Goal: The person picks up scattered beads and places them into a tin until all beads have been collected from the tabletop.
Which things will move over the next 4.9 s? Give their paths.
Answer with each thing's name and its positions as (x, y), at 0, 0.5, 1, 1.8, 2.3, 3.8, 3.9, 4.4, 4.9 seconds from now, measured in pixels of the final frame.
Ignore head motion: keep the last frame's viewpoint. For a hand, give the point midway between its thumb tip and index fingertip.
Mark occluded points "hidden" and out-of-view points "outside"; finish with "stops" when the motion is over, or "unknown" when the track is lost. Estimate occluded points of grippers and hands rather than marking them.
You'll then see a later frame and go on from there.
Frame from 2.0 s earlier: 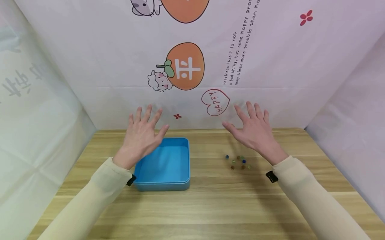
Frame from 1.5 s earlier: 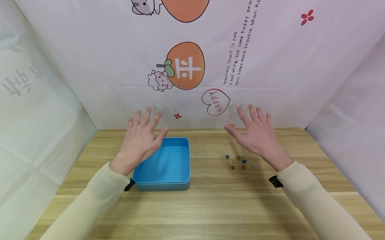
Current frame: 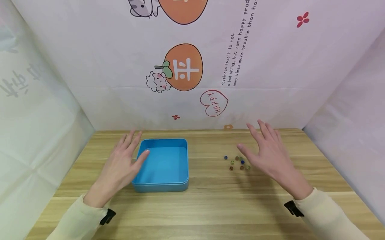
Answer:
left hand: (149, 141) (142, 152) (139, 165) (143, 174) (143, 174) (148, 172) stops
right hand: (247, 134) (251, 141) (254, 150) (261, 157) (263, 161) (257, 163) (257, 163) (256, 163) (254, 165)

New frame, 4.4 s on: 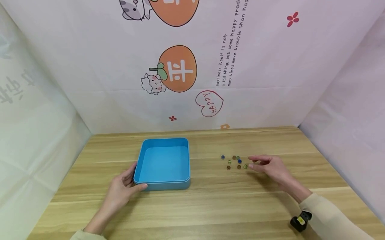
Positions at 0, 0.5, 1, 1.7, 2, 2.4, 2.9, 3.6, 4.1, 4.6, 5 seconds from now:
yellow-green glass bead: (245, 167) (245, 167) (245, 167) (245, 167) (245, 167) (245, 167) (245, 167) (245, 167) (245, 166) (242, 162) (235, 158)
right hand: (252, 162) (251, 164) (251, 164) (251, 164) (252, 164) (251, 166) (251, 167) (250, 167) (250, 166) (247, 162) (240, 159)

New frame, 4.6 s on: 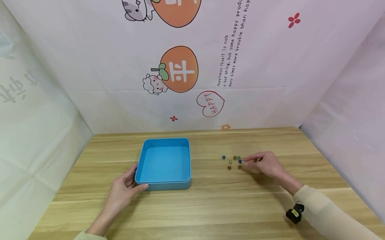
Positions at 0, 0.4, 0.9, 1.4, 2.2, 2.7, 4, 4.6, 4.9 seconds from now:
yellow-green glass bead: (243, 162) (236, 158) (226, 153) (217, 148) (203, 145) (195, 142) (171, 145) (163, 150) (163, 150)
right hand: (248, 162) (240, 159) (231, 154) (222, 149) (208, 146) (200, 143) (175, 145) (168, 150) (167, 150)

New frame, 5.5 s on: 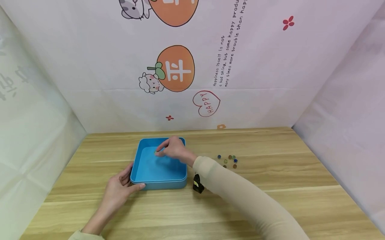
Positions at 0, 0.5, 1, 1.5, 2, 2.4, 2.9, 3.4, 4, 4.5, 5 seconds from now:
yellow-green glass bead: (156, 153) (156, 153) (165, 163) (165, 163) (165, 163) (165, 163) (165, 163) hidden hidden hidden hidden
right hand: (160, 153) (161, 153) (171, 146) (194, 150) (211, 155) (223, 154) (238, 158) (241, 161) (240, 164) stops

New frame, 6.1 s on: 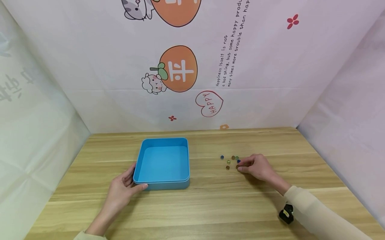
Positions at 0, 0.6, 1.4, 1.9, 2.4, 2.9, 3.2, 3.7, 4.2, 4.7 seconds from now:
amber glass bead: (238, 167) (235, 161) (220, 154) (211, 150) (202, 146) (191, 144) (184, 143) (174, 144) (166, 148) (160, 152)
right hand: (242, 168) (239, 163) (224, 155) (216, 151) (206, 148) (196, 145) (188, 145) (178, 146) (170, 149) (165, 152)

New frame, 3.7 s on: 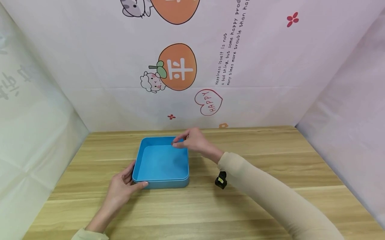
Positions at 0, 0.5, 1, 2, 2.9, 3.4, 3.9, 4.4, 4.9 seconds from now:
amber glass bead: (173, 143) (164, 147) (159, 151) (157, 154) (167, 171) (167, 171) (167, 171) hidden hidden
right hand: (177, 145) (170, 148) (164, 151) (162, 153) (187, 159) (214, 165) (232, 163) (242, 160) (246, 158)

